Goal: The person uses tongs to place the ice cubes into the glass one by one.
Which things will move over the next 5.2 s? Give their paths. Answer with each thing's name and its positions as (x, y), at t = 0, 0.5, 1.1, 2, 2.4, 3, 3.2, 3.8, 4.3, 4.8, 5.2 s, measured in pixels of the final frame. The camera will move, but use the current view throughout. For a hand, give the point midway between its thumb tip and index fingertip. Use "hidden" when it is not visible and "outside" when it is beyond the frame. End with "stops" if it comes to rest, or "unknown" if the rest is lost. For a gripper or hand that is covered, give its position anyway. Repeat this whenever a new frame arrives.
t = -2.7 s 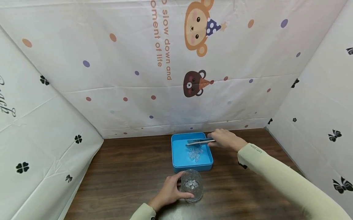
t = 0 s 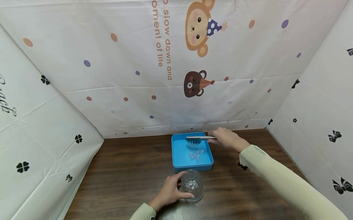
metal tongs: (200, 138) (202, 133) (203, 134) (205, 135) (204, 140) (206, 153) (208, 158) (206, 162) stops
clear ice cube: (192, 145) (193, 138) (194, 138) (196, 140) (194, 144) (196, 158) (197, 163) (193, 168) (192, 171) (188, 182) (188, 182)
right hand: (212, 143) (213, 138) (215, 140) (218, 142) (220, 147) (225, 160) (227, 165) (225, 170) stops

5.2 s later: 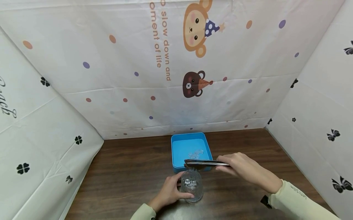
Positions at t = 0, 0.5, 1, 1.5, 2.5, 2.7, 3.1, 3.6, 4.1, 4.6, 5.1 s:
metal tongs: (205, 163) (203, 155) (201, 143) (201, 135) (199, 135) (198, 136) (197, 140) (197, 145) stops
right hand: (222, 171) (218, 161) (216, 150) (215, 142) (210, 139) (208, 139) (207, 143) (207, 146) stops

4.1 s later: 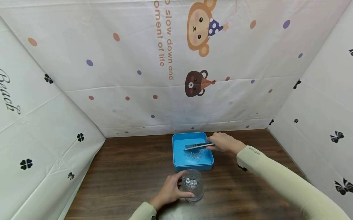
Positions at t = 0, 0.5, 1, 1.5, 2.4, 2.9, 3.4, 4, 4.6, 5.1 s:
metal tongs: (199, 146) (198, 146) (198, 146) (198, 146) (199, 137) (202, 136) (203, 136) (202, 141) (203, 152) (204, 159)
clear ice cube: hidden hidden (190, 155) (191, 154) (190, 143) (193, 141) (193, 141) (192, 146) (192, 158) (192, 166)
right hand: (208, 148) (207, 148) (207, 149) (208, 149) (212, 143) (214, 142) (216, 143) (217, 148) (219, 160) (222, 167)

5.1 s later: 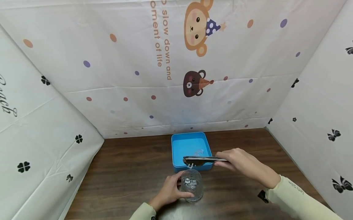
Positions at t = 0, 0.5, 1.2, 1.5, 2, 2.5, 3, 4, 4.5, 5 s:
metal tongs: (203, 159) (203, 161) (203, 161) (203, 161) (205, 153) (207, 140) (207, 135) (204, 140) (204, 143) (204, 143)
right hand: (220, 167) (220, 168) (220, 168) (220, 168) (219, 160) (220, 147) (219, 141) (215, 145) (213, 147) (215, 148)

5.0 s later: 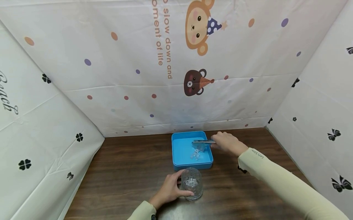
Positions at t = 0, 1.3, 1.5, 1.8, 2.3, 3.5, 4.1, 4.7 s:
clear ice cube: hidden hidden hidden hidden hidden (195, 149) (194, 143) (195, 141)

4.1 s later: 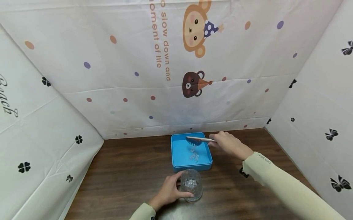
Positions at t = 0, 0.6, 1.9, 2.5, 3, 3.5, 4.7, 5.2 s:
metal tongs: (201, 139) (202, 137) (201, 158) (200, 162) (200, 161) (200, 161) (199, 137) (200, 134)
clear ice cube: (194, 144) (194, 142) (192, 165) (191, 169) (187, 180) stops
right hand: (211, 145) (214, 144) (218, 167) (216, 170) (215, 169) (214, 168) (210, 141) (211, 139)

